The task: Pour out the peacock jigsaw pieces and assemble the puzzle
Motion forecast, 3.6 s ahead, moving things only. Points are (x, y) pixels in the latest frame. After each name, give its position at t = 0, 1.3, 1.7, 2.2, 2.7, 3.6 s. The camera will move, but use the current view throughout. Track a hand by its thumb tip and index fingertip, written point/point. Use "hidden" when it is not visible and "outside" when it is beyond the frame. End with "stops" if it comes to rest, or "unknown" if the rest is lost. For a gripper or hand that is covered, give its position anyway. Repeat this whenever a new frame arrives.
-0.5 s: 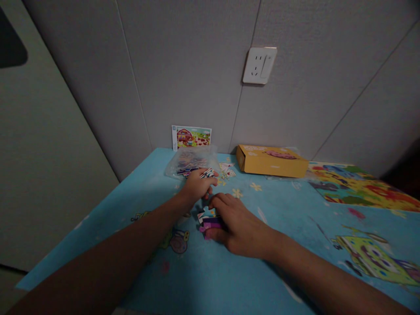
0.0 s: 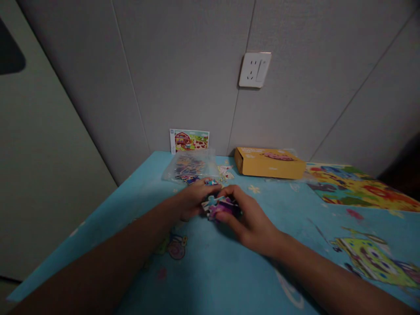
clear plastic bag of jigsaw pieces: (190, 166) (190, 166) (192, 170) (191, 167) (192, 161) (196, 147)
bunch of pink and purple jigsaw pieces: (220, 207) (191, 167) (193, 176) (192, 173) hidden hidden
bunch of multicoloured jigsaw pieces: (210, 185) (182, 161) hidden hidden hidden hidden
left hand: (227, 187)/(224, 187) (191, 163)/(189, 157) (189, 170)/(188, 166) (180, 178)/(178, 179) unknown
right hand: (218, 214)/(217, 201) (235, 187)/(227, 185) (255, 173)/(250, 171) (253, 179)/(247, 176) (244, 189)/(237, 184) (280, 179)/(272, 176)

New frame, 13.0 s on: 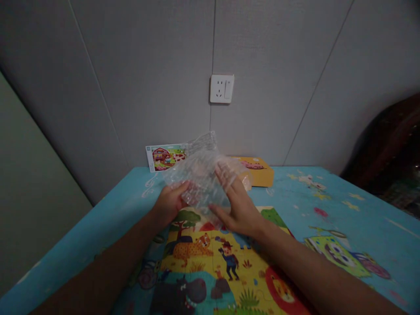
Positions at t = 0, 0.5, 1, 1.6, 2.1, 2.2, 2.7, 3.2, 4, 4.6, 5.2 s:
empty clear plastic bag: (200, 179) (177, 174) (173, 176) (178, 175) stops
stack of safari jigsaw pieces: hidden hidden hidden hidden hidden hidden (185, 230) (196, 214) (203, 212) (207, 217) (192, 209)
left hand: (189, 181)/(192, 181) (163, 172)/(164, 169) (184, 189)/(186, 176) (177, 189)/(178, 179) (179, 189)/(174, 177) (180, 191)/(175, 177) (180, 184)/(179, 175) (203, 225)/(202, 221) (207, 207)/(207, 214) (215, 200)/(217, 203) (205, 202)/(210, 190)
right hand: (215, 204)/(217, 172) (179, 212)/(192, 206) (185, 208)/(192, 205) (174, 211)/(187, 203) (170, 210)/(181, 214) (169, 213)/(182, 216) (188, 197)/(195, 208) (207, 181)/(213, 197) (211, 199)/(217, 205) (212, 195)/(216, 200) (218, 237)/(226, 217)

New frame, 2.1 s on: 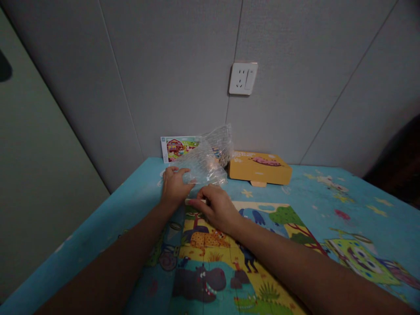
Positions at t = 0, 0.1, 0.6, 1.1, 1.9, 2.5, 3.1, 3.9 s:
stack of safari jigsaw pieces: hidden hidden (204, 220) (215, 206) (220, 204) (225, 209) (210, 200) (211, 206)
left hand: (193, 180)/(188, 169) (194, 183)/(189, 168) (198, 175)/(196, 167) (223, 216)/(219, 213) (225, 199)/(223, 206) (235, 194)/(234, 197) (223, 195)/(227, 183) (220, 197)/(226, 189)
right hand: (188, 200)/(198, 204) (187, 203)/(198, 207) (208, 188)/(213, 200) (227, 174)/(232, 190) (228, 192)/(233, 199) (231, 188)/(233, 194) (235, 230)/(243, 211) (232, 220)/(233, 201)

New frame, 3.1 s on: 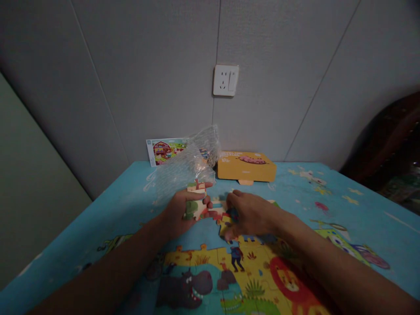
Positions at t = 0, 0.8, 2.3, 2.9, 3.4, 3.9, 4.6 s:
safari animal jigsaw puzzle: (232, 262) (232, 262) (232, 262) (219, 249) (222, 260) stops
stack of safari jigsaw pieces: (196, 202) (197, 208) (210, 218) (195, 200) (199, 205) (204, 211) (205, 207)
left hand: (209, 196)/(213, 183) (206, 198)/(213, 190) (223, 217)/(225, 199) (202, 200)/(208, 180) (205, 202)/(213, 187) (212, 218)/(210, 200) (220, 209)/(219, 195)
right hand: (222, 230)/(229, 210) (220, 221)/(220, 201) (215, 191)/(212, 184) outside/(152, 276) (231, 192)/(238, 190) (226, 194)/(238, 197) (246, 174)/(250, 191)

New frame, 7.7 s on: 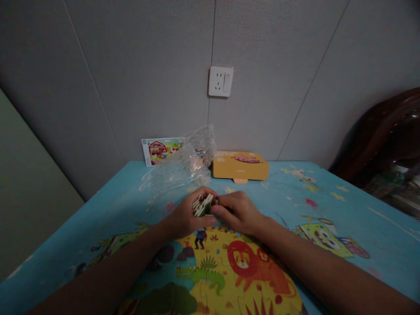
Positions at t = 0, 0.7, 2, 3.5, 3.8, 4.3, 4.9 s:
safari animal jigsaw puzzle: (216, 256) (216, 256) (216, 256) (216, 256) (219, 232) (216, 235) (216, 235)
stack of safari jigsaw pieces: (203, 206) (204, 207) (205, 205) (202, 204) (201, 204) (201, 203) (191, 192)
left hand: (219, 223)/(217, 202) (216, 223)/(219, 201) (209, 213)/(218, 197) (204, 217)/(215, 199) (208, 217)/(216, 200) (212, 213)/(214, 197) (199, 190)/(194, 176)
right hand: (211, 211)/(224, 218) (218, 218)/(231, 224) (218, 196)/(217, 199) (215, 211)/(220, 207) (216, 200)/(224, 199) (213, 208)/(219, 194) (219, 209)/(211, 191)

